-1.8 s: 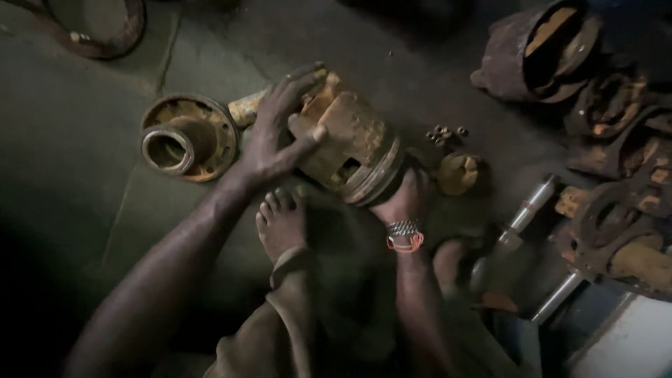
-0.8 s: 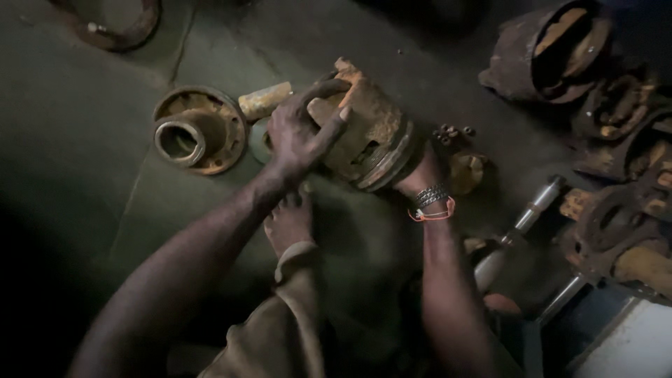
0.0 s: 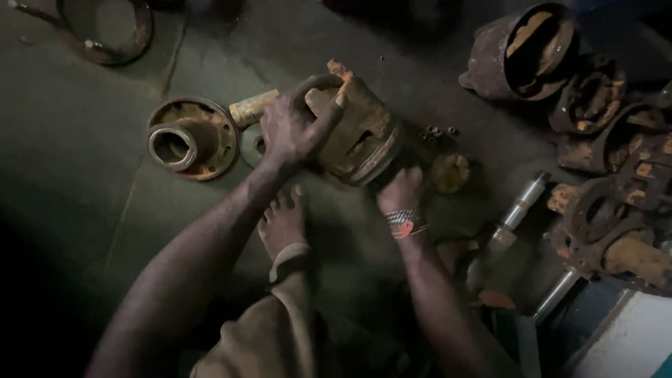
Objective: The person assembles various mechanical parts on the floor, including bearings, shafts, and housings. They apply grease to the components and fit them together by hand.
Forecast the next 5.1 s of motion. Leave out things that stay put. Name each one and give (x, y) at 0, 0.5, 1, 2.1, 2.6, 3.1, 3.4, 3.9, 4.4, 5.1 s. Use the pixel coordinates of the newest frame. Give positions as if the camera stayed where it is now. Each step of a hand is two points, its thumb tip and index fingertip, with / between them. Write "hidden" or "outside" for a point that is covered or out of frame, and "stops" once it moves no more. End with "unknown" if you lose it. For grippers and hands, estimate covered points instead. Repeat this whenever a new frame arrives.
rusty slotted cylindrical housing: (354, 128) (351, 134) (351, 131) (350, 132) (354, 120) (349, 129) (351, 127) (387, 148) (357, 114) (348, 120)
rusty flanged hub with tube: (388, 173) (386, 175) (390, 171) (391, 172) (401, 153) (388, 178) (393, 172) (428, 185) (397, 123) (387, 126)
left hand: (342, 100)/(333, 77) (334, 107)/(332, 86) (333, 108)/(332, 80) (332, 113)/(329, 90) (332, 104)/(327, 79) (331, 113)/(333, 86) (335, 99)/(333, 73) (364, 110)/(355, 88) (341, 74)/(358, 64) (359, 160)/(336, 79)
right hand: (375, 181)/(384, 153) (376, 180)/(375, 139) (375, 190)/(389, 147) (379, 179)/(384, 141) (388, 173)/(411, 126) (368, 188)/(395, 159) (377, 188)/(404, 161) (414, 210)/(442, 159) (382, 138)/(421, 101) (374, 110)/(417, 96)

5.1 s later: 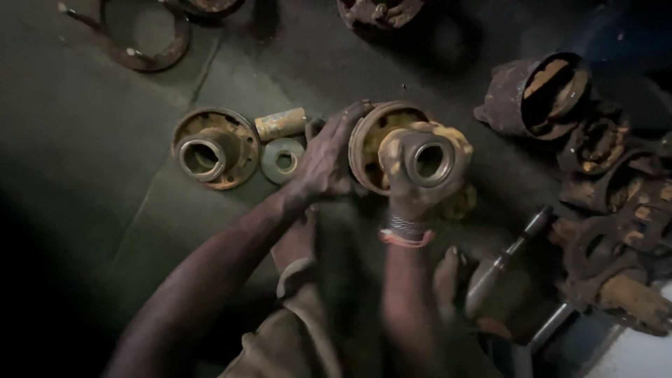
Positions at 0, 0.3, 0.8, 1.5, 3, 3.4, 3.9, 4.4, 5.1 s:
rusty flanged hub with tube: (410, 155) (408, 155) (410, 154) (410, 153) (419, 153) stops
right hand: (399, 139)/(441, 129) (411, 153)/(448, 129) (392, 143)/(432, 139) (394, 141)/(439, 136) (419, 140)/(463, 114) (408, 137)/(455, 115) (425, 136)/(458, 95) (420, 131)/(476, 130) (416, 139)/(466, 132)

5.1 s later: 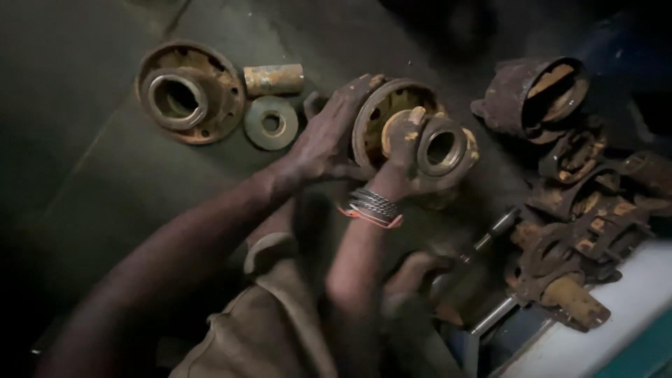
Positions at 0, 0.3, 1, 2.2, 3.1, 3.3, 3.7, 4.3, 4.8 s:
rusty slotted cylindrical housing: (378, 126) (375, 126) (374, 127) (375, 127) (376, 125) (375, 124) (373, 126) (370, 125) (363, 123)
left hand: (375, 174)/(371, 80) (377, 180)/(370, 79) (376, 175)/(371, 83) (375, 173)/(361, 84) (366, 176)/(358, 85) (374, 178)/(364, 85) (374, 176)/(361, 82) (374, 178)/(358, 85) (364, 172)/(355, 82)
right hand: (419, 122)/(468, 123) (423, 129)/(464, 100) (413, 137)/(463, 118) unknown

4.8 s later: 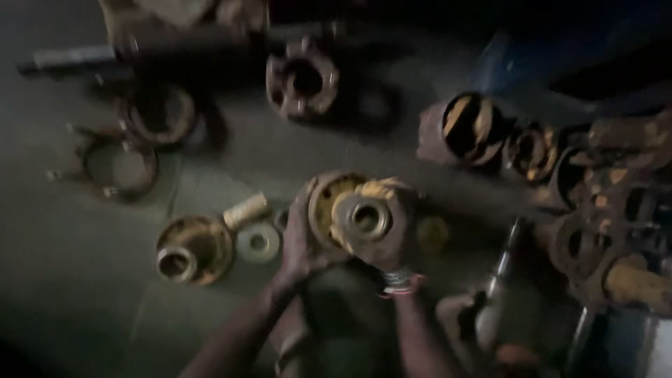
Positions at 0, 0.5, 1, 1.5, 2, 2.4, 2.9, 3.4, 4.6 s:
rusty slotted cylindrical housing: (328, 212) (331, 204) (326, 206) (324, 208) (326, 209) (327, 212) (338, 229) (347, 262) (344, 205)
rusty flanged hub with tube: hidden hidden (353, 211) (352, 213) (352, 215) (353, 219) (354, 280) (362, 324) (377, 253)
left hand: (348, 250)/(306, 187) (344, 243)/(304, 187) (351, 249)/(306, 187) (348, 248)/(306, 190) (345, 254)/(304, 190) (333, 247)/(314, 184) (317, 277)/(318, 196) (314, 263)/(323, 224) (324, 226)/(296, 170)

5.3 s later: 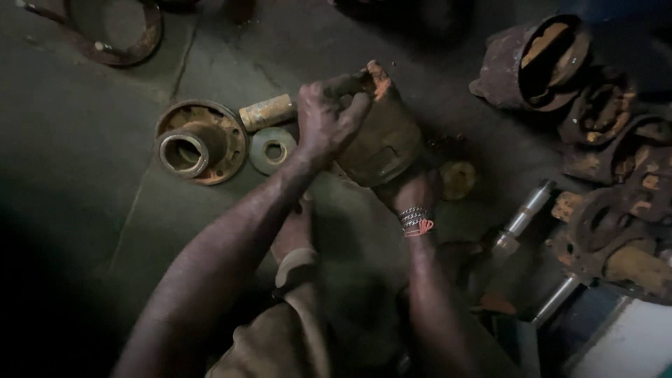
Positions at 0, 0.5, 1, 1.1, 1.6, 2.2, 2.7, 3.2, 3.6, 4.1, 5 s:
rusty slotted cylindrical housing: (378, 131) (377, 130) (375, 130) (378, 129) (382, 130) (380, 125) (373, 123) (378, 123) (381, 126) (383, 129) (361, 147)
rusty flanged hub with tube: hidden hidden hidden hidden hidden hidden hidden hidden hidden (408, 180) (387, 195)
left hand: (361, 92)/(363, 77) (356, 94)/(359, 76) (361, 87)/(361, 73) (367, 89)/(362, 78) (364, 85)/(347, 79) (379, 133)/(336, 76) (379, 164)/(320, 104) (386, 157)/(331, 97) (363, 145)/(334, 91) (361, 124)/(334, 93) (336, 114)/(335, 98)
right hand: (383, 172)/(398, 149) (376, 174)/(413, 137) (375, 175)/(389, 142) (382, 180)/(401, 152) (385, 168)/(391, 144) (386, 177)/(406, 145) (396, 177)/(403, 152) (400, 178)/(413, 155) (382, 176)/(396, 147) (383, 175)/(419, 150) (368, 193)/(367, 183)

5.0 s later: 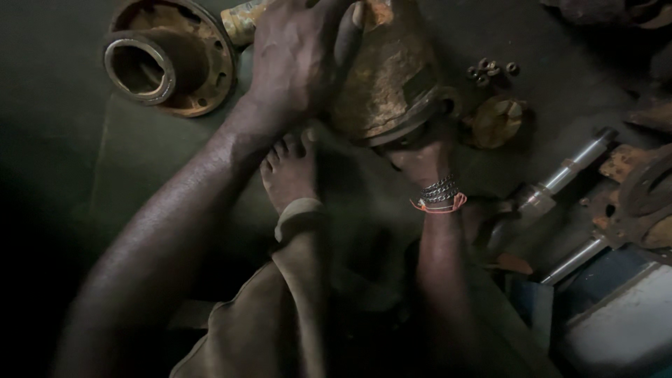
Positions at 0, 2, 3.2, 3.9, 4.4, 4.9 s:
rusty slotted cylindrical housing: (383, 71) (397, 74) (381, 48) (403, 22) (398, 12) (387, 12)
rusty flanged hub with tube: (407, 136) (418, 140) (403, 135) (451, 37) (446, 12) (449, 12)
right hand: (385, 134)/(384, 121) (405, 122)/(402, 113) (405, 136)/(395, 132) (459, 20)/(464, 20) outside (404, 40)/outside

